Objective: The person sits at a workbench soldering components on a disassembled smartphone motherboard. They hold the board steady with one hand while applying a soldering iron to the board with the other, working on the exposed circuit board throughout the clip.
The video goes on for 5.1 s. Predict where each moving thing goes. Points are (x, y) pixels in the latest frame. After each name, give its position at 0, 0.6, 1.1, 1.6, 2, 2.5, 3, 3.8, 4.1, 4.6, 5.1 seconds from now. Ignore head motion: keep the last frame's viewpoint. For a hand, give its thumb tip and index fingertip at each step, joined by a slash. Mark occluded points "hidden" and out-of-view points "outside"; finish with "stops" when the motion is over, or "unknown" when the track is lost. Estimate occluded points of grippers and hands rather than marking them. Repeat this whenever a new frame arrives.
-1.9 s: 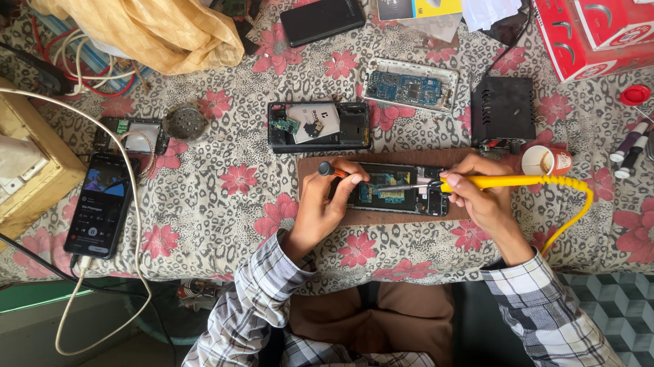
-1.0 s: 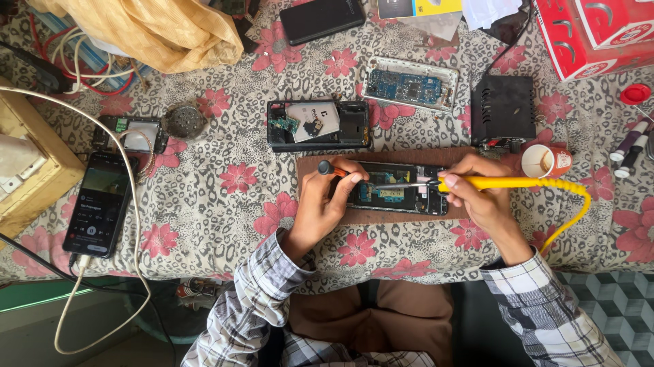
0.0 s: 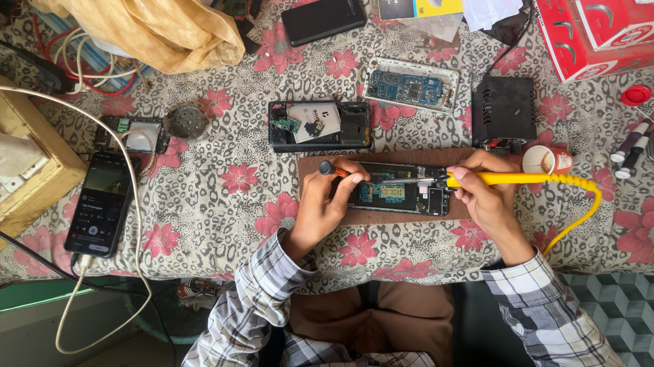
right hand: (460, 171)/(459, 176) (467, 168)/(470, 177) (469, 166)/(472, 176) (465, 167)/(469, 178) (465, 165)/(468, 177) (463, 166)/(467, 175) (453, 169)/(449, 172) (455, 168)/(453, 172) (455, 167)/(454, 173) (458, 167)/(458, 174) (460, 167)/(461, 175)

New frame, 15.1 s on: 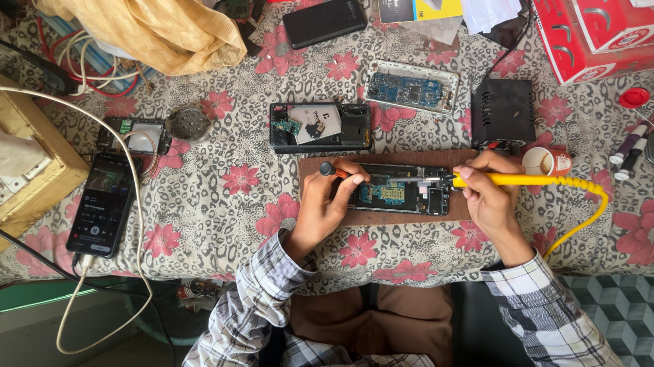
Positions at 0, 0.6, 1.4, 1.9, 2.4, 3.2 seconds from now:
left hand: (358, 176)/(360, 175) (359, 176)/(360, 176) (359, 176)/(361, 175) (358, 176)/(360, 175) (358, 176)/(361, 175) (345, 166)/(354, 171)

